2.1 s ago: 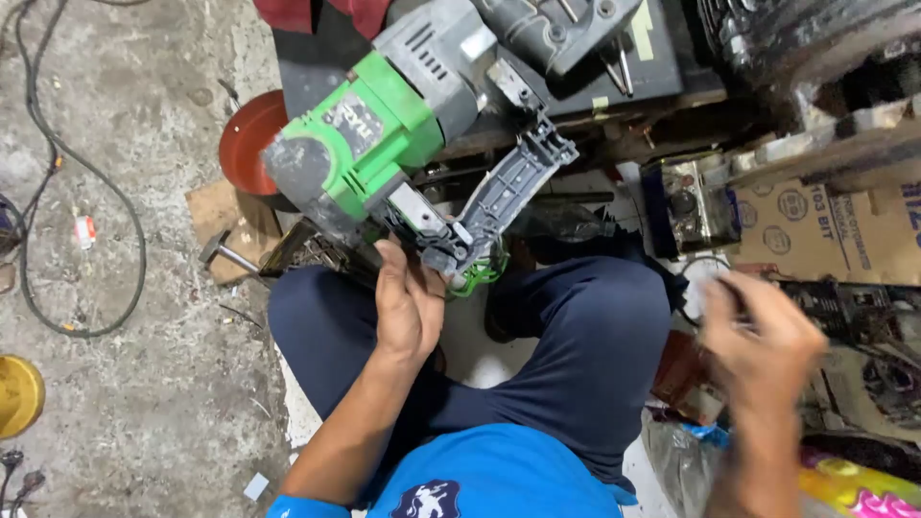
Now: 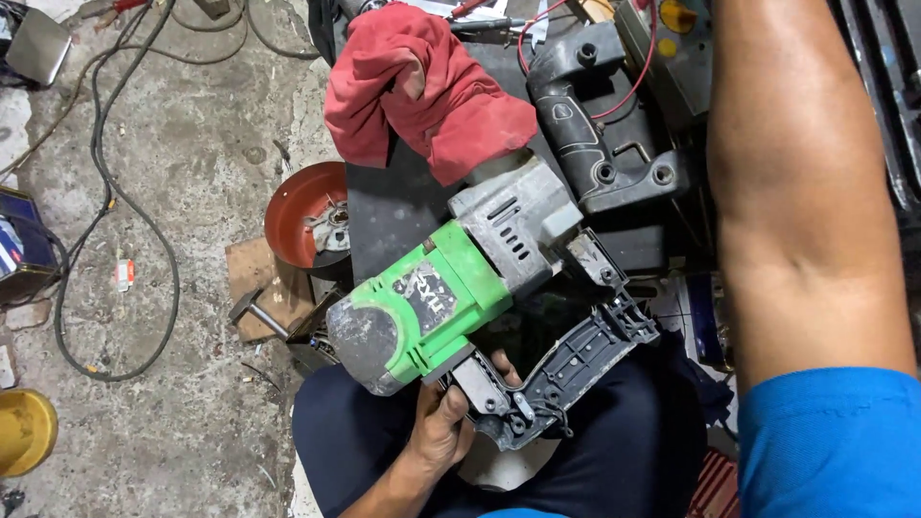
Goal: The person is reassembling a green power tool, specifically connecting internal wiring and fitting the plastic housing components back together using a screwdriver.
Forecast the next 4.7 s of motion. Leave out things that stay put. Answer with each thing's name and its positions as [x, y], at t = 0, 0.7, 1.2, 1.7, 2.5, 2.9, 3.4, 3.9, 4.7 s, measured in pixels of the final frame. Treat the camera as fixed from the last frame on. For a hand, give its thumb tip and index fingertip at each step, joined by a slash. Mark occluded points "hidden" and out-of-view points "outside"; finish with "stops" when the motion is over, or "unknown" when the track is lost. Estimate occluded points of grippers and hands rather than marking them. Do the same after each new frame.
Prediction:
green and gray power tool: [458, 281] [457, 284] [454, 280] [442, 266] [458, 278] [451, 277] [463, 280] stops
yellow and blue screwdriver: hidden hidden hidden hidden [658, 494] outside [588, 511] [621, 474] [631, 437]
left hand: [457, 399]/[483, 356] [459, 409]/[480, 356] [461, 401]/[479, 346] [440, 375]/[491, 349] [431, 396]/[491, 365] [425, 385]/[483, 360] [421, 381]/[489, 359] stops
right hand: [748, 33]/[749, 18] [875, 138]/[867, 114] unknown

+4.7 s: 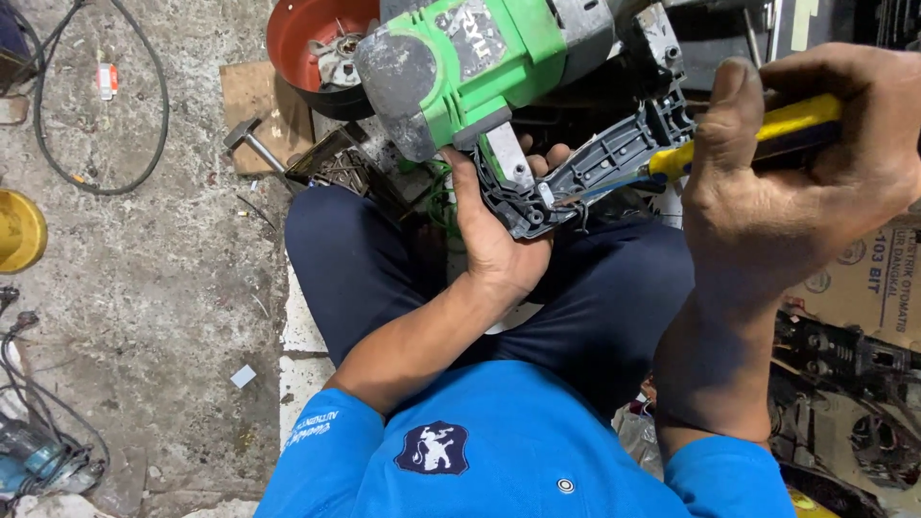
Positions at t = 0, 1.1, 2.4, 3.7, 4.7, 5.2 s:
yellow and blue screwdriver: [698, 152] [627, 200] hidden [615, 195] [640, 178] [616, 179]
left hand: [443, 158]/[519, 142] [442, 158]/[514, 146] [457, 162]/[511, 142] [448, 157]/[519, 154] [444, 159]/[500, 142] [448, 159]/[499, 141]
right hand: [734, 52]/[777, 72] [718, 131]/[649, 126] [670, 173]/[641, 187] [679, 127]/[630, 146] [645, 191]/[675, 122] [589, 179]/[661, 131]

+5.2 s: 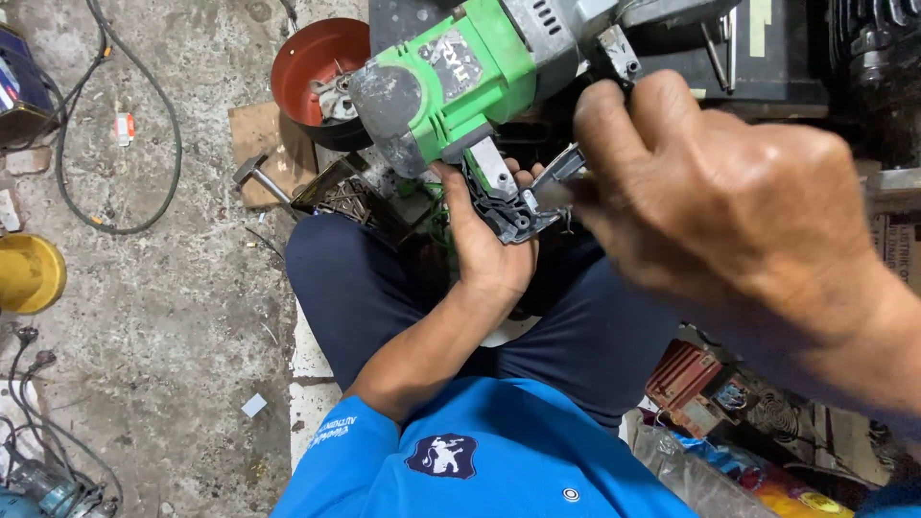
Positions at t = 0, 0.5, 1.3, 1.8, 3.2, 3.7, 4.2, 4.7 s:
yellow and blue screwdriver: [587, 174] [562, 175] hidden hidden [577, 183] [578, 185] [605, 168] [639, 159]
left hand: [440, 170]/[486, 151] [440, 169]/[492, 154] [442, 168]/[501, 162] [438, 169]/[496, 159] [526, 247]/[456, 194] [546, 225]/[538, 200] [543, 220]/[533, 206] [502, 237]/[465, 204]
right hand: [562, 174]/[622, 127] [565, 178]/[621, 153] [609, 198]/[562, 204] [616, 190]/[566, 197] [600, 199]/[552, 144] [582, 204]/[545, 147] [549, 191]/[597, 99] [603, 169]/[694, 65]

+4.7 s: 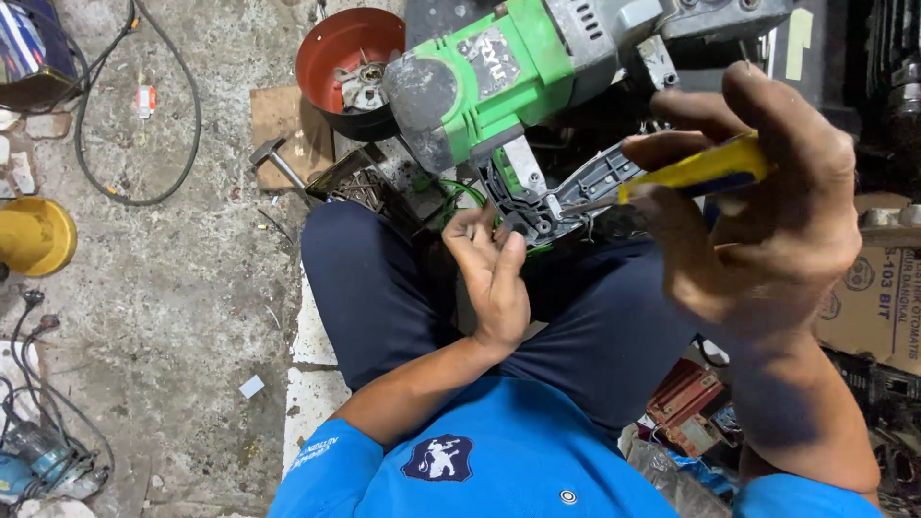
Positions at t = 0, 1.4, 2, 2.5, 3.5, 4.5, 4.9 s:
yellow and blue screwdriver: [673, 178] [645, 170] [662, 156] [651, 166] [567, 221] [571, 221] [562, 247]
left hand: [518, 244]/[483, 209] [550, 232]/[508, 177] [553, 231]/[512, 177] [554, 231]/[513, 179] [527, 223]/[508, 192] [516, 198]/[488, 168] [510, 208]/[496, 172]
right hand: [633, 185]/[742, 90] [606, 179]/[698, 102] [628, 170]/[732, 49] [595, 192]/[626, 120] [565, 226]/[561, 208] [569, 214]/[568, 207] [569, 242]/[543, 212]

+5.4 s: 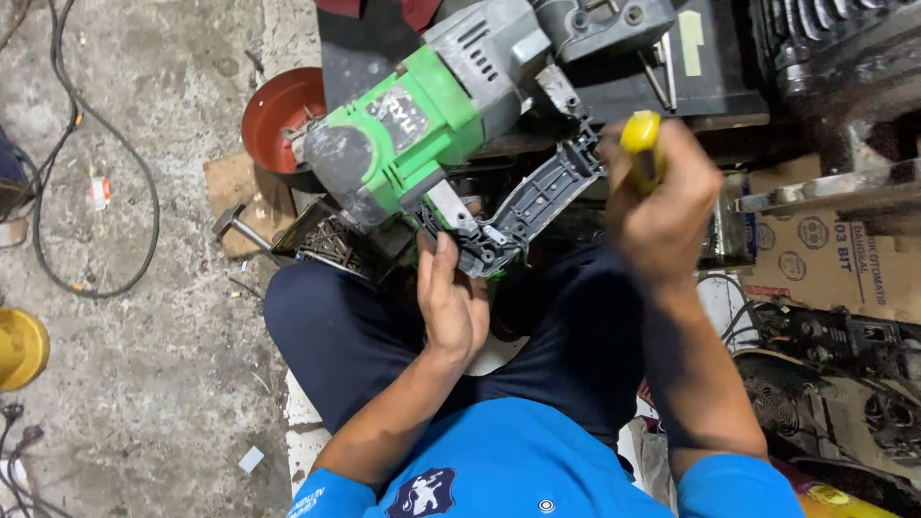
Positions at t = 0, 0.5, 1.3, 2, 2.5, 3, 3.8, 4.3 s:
green and gray power tool: [427, 109] [429, 118] [434, 114] [430, 94] [425, 87] [419, 75] stops
yellow and blue screwdriver: [643, 155] [630, 65] [640, 155] [639, 144] [640, 129] [637, 105] [646, 144] [639, 144]
left hand: [447, 239]/[440, 204] [421, 245]/[448, 206] [384, 204]/[311, 127] [376, 135]/[327, 89] [367, 122]/[316, 78] [360, 106]/[308, 71] [465, 230]/[443, 157] [451, 218]/[445, 160]
right hand: [607, 142]/[599, 145] [617, 64]/[627, 57] [616, 137]/[597, 130] [599, 123]/[589, 115] [596, 109]/[587, 103] [589, 93]/[588, 86] [593, 122]/[610, 122] [593, 122]/[606, 127]

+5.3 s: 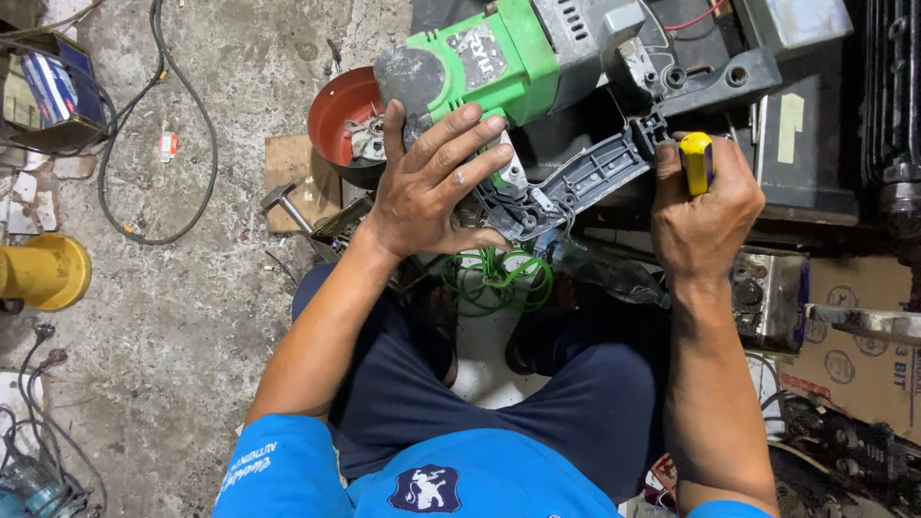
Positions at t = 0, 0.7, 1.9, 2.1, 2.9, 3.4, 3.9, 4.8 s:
green and gray power tool: [509, 58] [505, 59] [507, 69] [510, 73] [513, 90] stops
yellow and blue screwdriver: [696, 170] [617, 236] [652, 213] [627, 234] [625, 219] [619, 223] [615, 235] [626, 235]
left hand: [518, 238]/[513, 152] [526, 249]/[512, 147] [530, 248]/[518, 151] [531, 250]/[517, 150] [513, 249]/[487, 188] [544, 302]/[547, 279] [485, 277]/[495, 264] [485, 250]/[490, 233]
right hand: [656, 138]/[674, 150] [577, 207]/[590, 186] [604, 190]/[607, 213] [585, 251]/[586, 229] [574, 234]/[573, 229] [564, 233]/[565, 226] [554, 242]/[557, 230] [580, 214]/[579, 199]

